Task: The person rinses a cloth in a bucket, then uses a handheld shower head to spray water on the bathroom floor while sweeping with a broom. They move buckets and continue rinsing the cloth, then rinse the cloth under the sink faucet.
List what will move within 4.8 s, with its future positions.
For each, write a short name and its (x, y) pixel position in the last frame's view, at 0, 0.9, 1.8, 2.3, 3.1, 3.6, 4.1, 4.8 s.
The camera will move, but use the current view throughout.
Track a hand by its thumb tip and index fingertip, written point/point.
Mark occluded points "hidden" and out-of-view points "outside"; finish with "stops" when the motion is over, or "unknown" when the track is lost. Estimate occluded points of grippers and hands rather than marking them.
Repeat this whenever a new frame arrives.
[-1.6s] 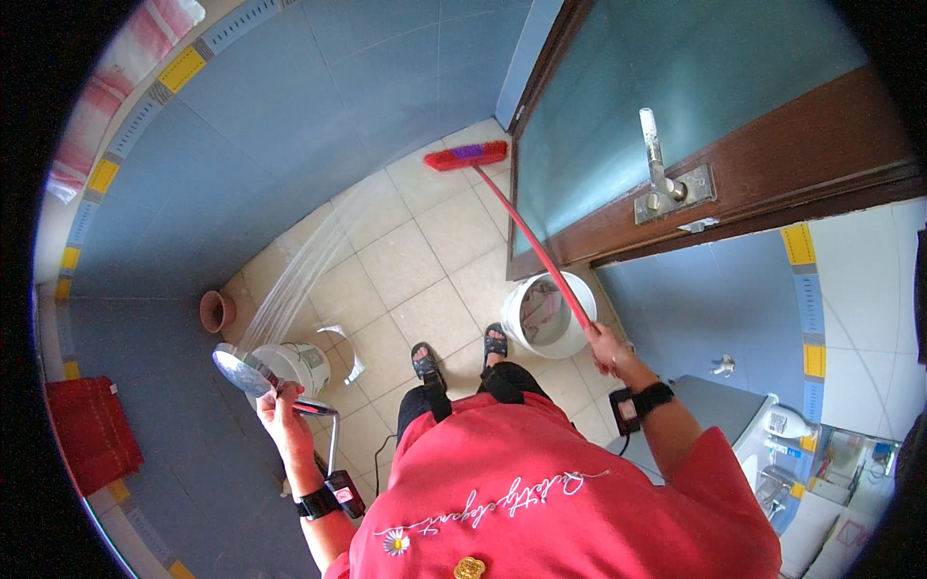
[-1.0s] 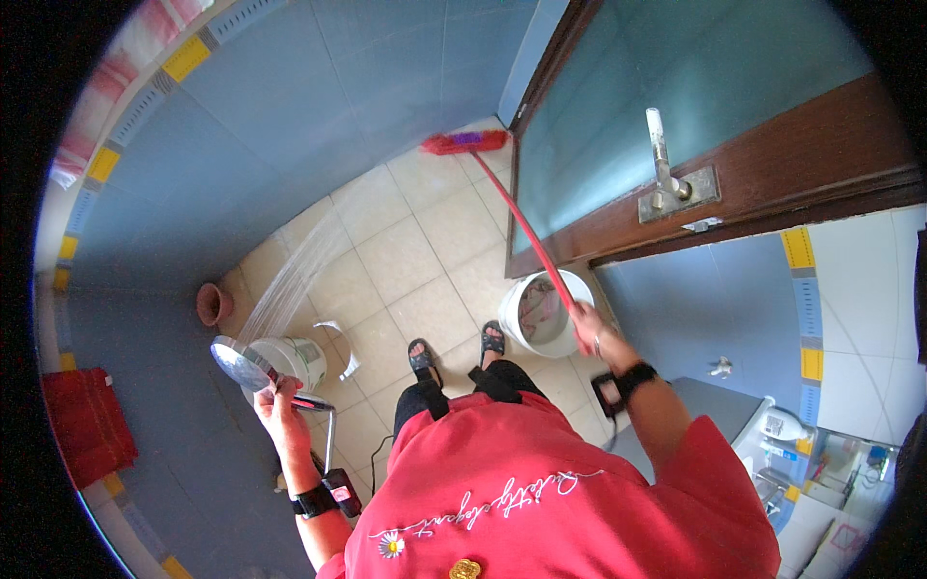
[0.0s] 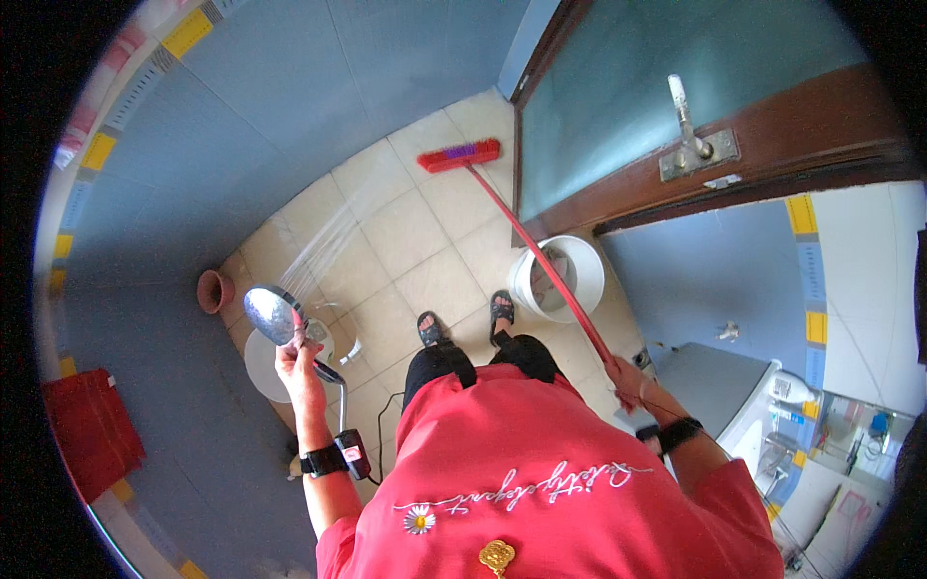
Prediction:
red broom: (461, 156) (469, 250) (437, 247) (454, 300) (462, 312) (455, 293) (418, 253) (454, 223)
chrome handheld shower head: (278, 321) (275, 326) (257, 321) (254, 319) (241, 313) (255, 292) (247, 301) (258, 278)
white bucket with green label: (280, 362) (280, 362) (280, 362) (280, 362) (280, 362) (280, 362) (427, 235) (450, 173)
left hand: (307, 342)/(304, 339) (301, 354)/(300, 352) (283, 343)/(280, 341) (275, 344)/(274, 341) (271, 334)/(268, 332) (269, 316)/(267, 313) (261, 326)/(256, 327) (267, 308)/(264, 304)
right hand: (608, 367)/(607, 365) (558, 438)/(566, 423) (530, 409)/(532, 411) (551, 478)/(552, 491) (524, 467)/(529, 471) (498, 468)/(501, 474) (473, 419)/(471, 430) (478, 363)/(479, 382)

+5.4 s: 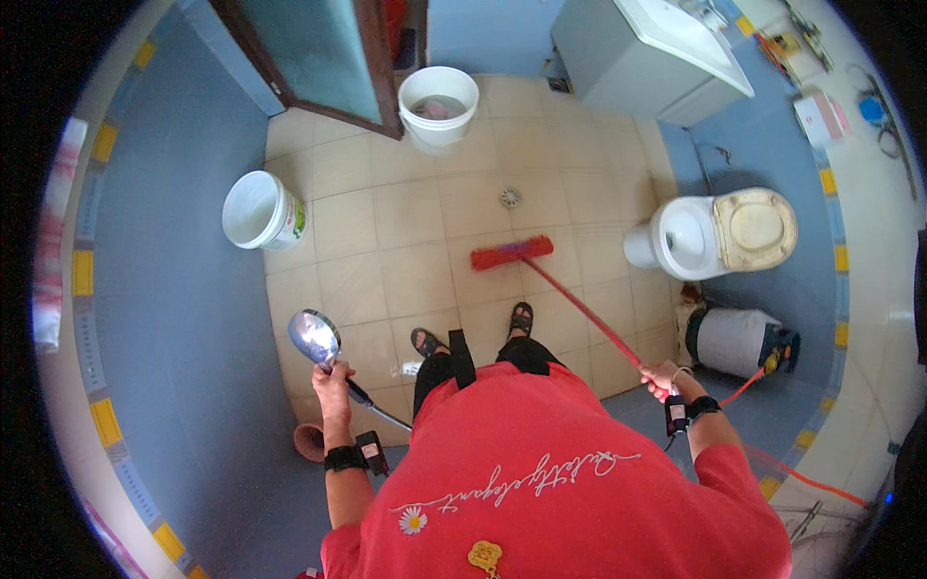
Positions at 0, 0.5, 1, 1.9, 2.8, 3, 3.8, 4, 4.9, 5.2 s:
red broom: (513, 253) (564, 268) (571, 244) (581, 288) (599, 244) (600, 214) (604, 256) (621, 271) (700, 311) (683, 295)
chrome handheld shower head: (319, 343) (419, 317) (492, 265) (538, 199) (586, 209) (581, 209) (573, 190) (569, 199) (612, 303) (599, 355)
left hand: (346, 361)/(344, 363) (439, 346)/(436, 349) (513, 300)/(504, 298) (547, 230)/(539, 225) (598, 241)/(594, 237) (592, 238)/(587, 234) (580, 216)/(575, 213) (576, 224)/(572, 221) (626, 322)/(620, 322) (615, 363)/(610, 366)
right hand: (643, 360)/(648, 375) (683, 403)/(680, 409) (693, 369)/(688, 381) (688, 429)/(686, 444) (706, 366)/(699, 376) (703, 335)/(697, 346) (721, 334)/(719, 331) (750, 340)/(746, 342) (806, 320)/(807, 318) (783, 316)/(783, 314)

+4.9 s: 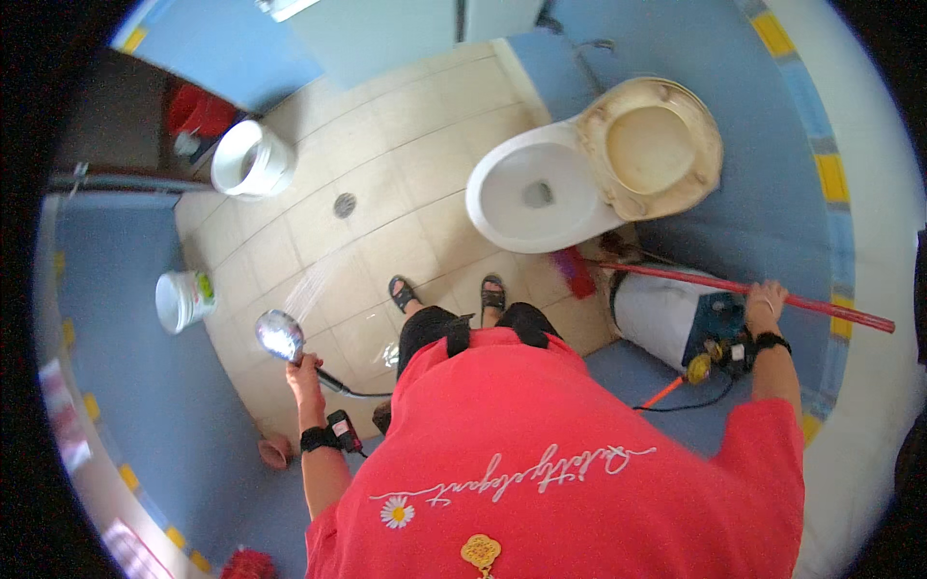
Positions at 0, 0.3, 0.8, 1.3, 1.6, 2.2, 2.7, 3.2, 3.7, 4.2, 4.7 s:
red broom: (577, 271) (579, 227) stops
chrome handheld shower head: (284, 340) (290, 381) (290, 412) (278, 425) (293, 415) (229, 388) (202, 366) (205, 375) (216, 389) (218, 398) (226, 396)
brown door with frosted glass: (123, 179) (123, 179) (123, 179) (123, 179) (123, 179) (123, 179) (123, 179) (123, 179) (116, 179) (120, 219) (125, 248)
left hand: (312, 350)/(308, 351) (320, 384)/(315, 387) (311, 400)/(309, 405) (295, 415)/(295, 418) (310, 405)/(308, 407) (244, 377)/(244, 379) (215, 358)/(216, 361) (216, 367)/(217, 369) (224, 376)/(226, 380) (226, 383)/(228, 386) (233, 381)/(234, 384)
right hand: (753, 299)/(758, 295) (719, 282)/(724, 276) (545, 209)/(544, 201) (455, 198)/(456, 190) (430, 182)/(433, 175) (375, 131)/(380, 129) (208, 141)/(211, 137) (128, 143)/(130, 129) (101, 156)/(107, 138) (94, 217)/(90, 196) (99, 252)/(94, 253)

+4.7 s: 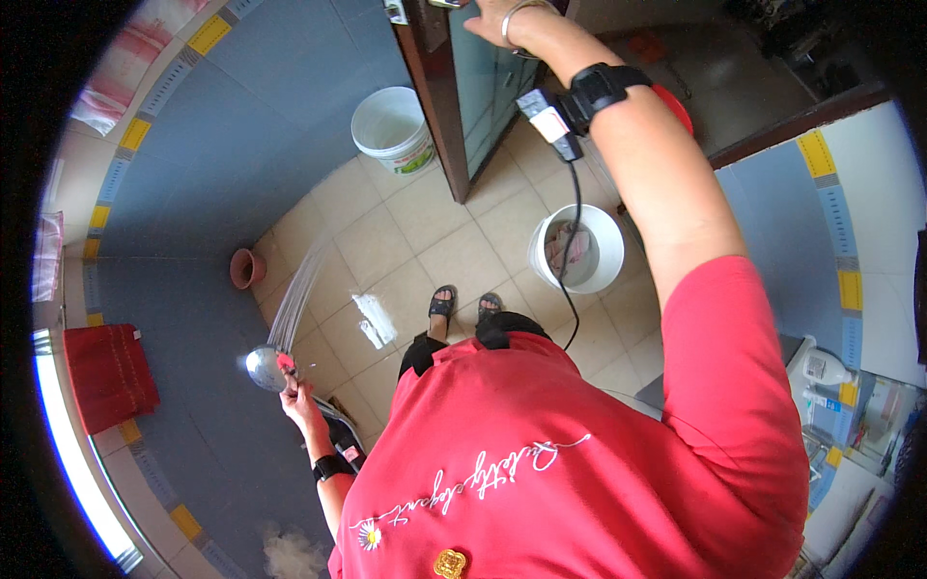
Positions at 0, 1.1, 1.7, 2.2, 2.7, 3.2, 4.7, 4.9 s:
chrome handheld shower head: (272, 372) (255, 349) (269, 370) (278, 360) (243, 334) (211, 339) (148, 403) (109, 431)
brown door with frosted glass: (471, 90) (448, 60) (448, 60) (448, 60) hidden hidden hidden hidden
small metal water valve: hidden hidden hidden outside outside outside (334, 568) outside
left hand: (299, 378)/(296, 383) (282, 359)/(280, 365) (293, 373)/(292, 380) (301, 370)/(301, 376) (268, 352)/(268, 362) (275, 435)/(260, 448) (349, 557)/(347, 565) (371, 569)/outside
right hand: (471, 17)/outside (620, 353)/(617, 350) (544, 262)/(544, 260) (476, 232)/(474, 227) (326, 370)/(313, 363) (291, 411)/(295, 406) (205, 452)/(217, 448) (161, 471)/(178, 468)

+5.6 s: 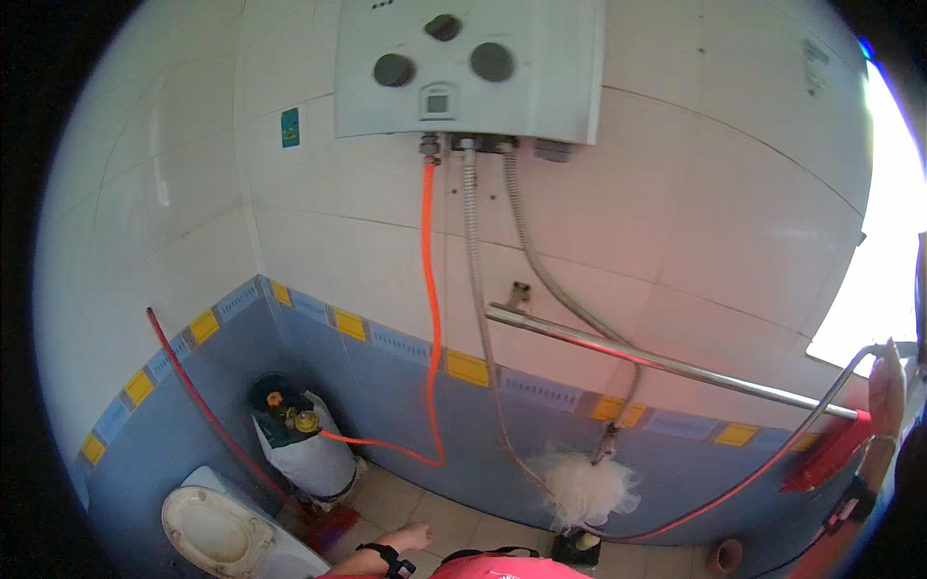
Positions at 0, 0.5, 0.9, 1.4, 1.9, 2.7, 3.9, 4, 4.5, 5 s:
left hand: (431, 541)/(430, 535) (421, 486)/(418, 485) (453, 470)/(451, 471) (444, 470)/(440, 473) (381, 542)/(377, 542) (381, 540)/(378, 541) (438, 514)/(437, 516) (447, 520)/(446, 523) (500, 570)/(497, 570) outside
right hand: (887, 362)/(887, 341) (858, 133)/(854, 147) (843, 54)/(845, 71) (824, 26)/(838, 46) (764, 257)/(771, 262) (700, 372)/(707, 374) (777, 344)/(779, 297) (787, 423)/(794, 370) unknown

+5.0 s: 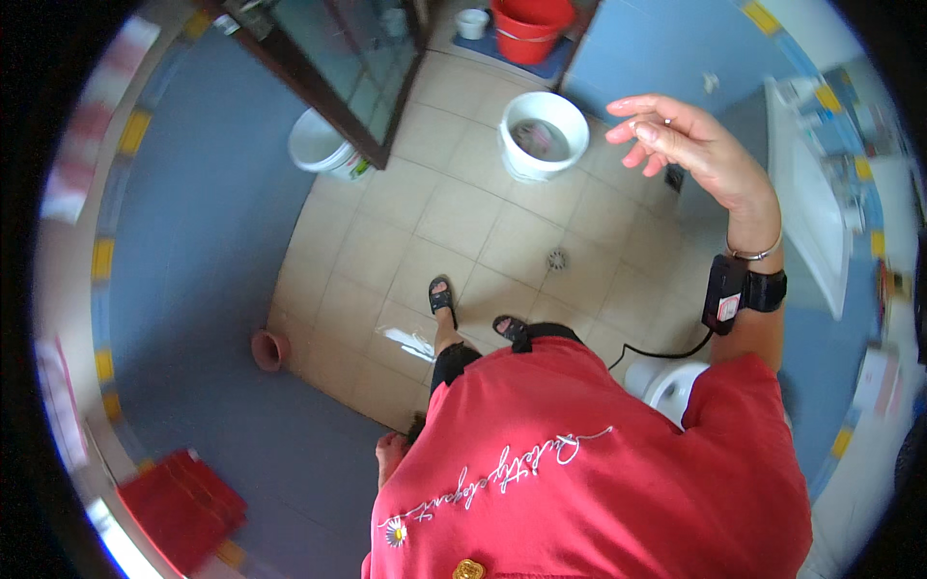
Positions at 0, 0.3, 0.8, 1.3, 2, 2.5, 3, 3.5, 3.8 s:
plain white bucket: (542, 138) (542, 138) (542, 138) (542, 138) (548, 144) (519, 187) (503, 222) stops
pink and grey cloth: (537, 139) (537, 139) (537, 139) (537, 139) (537, 139) (537, 139) (537, 139) (500, 206) (511, 172)
left hand: (398, 434)/(396, 430) (332, 348)/(336, 347) (397, 197)/(398, 193) (437, 182)/(440, 182) (441, 204)/(442, 205) (459, 206)/(462, 206) (454, 240)/(456, 240) (480, 230)/(479, 234) (484, 214)/(483, 228)
right hand: (648, 129)/(618, 116) (710, 185)/(694, 176) (741, 223)/(730, 218) (529, 149)/(533, 151) (522, 165)/(519, 168) (494, 226)/(493, 227) (468, 257)/(476, 265) (489, 244)/(501, 243) (483, 234)/(488, 228)

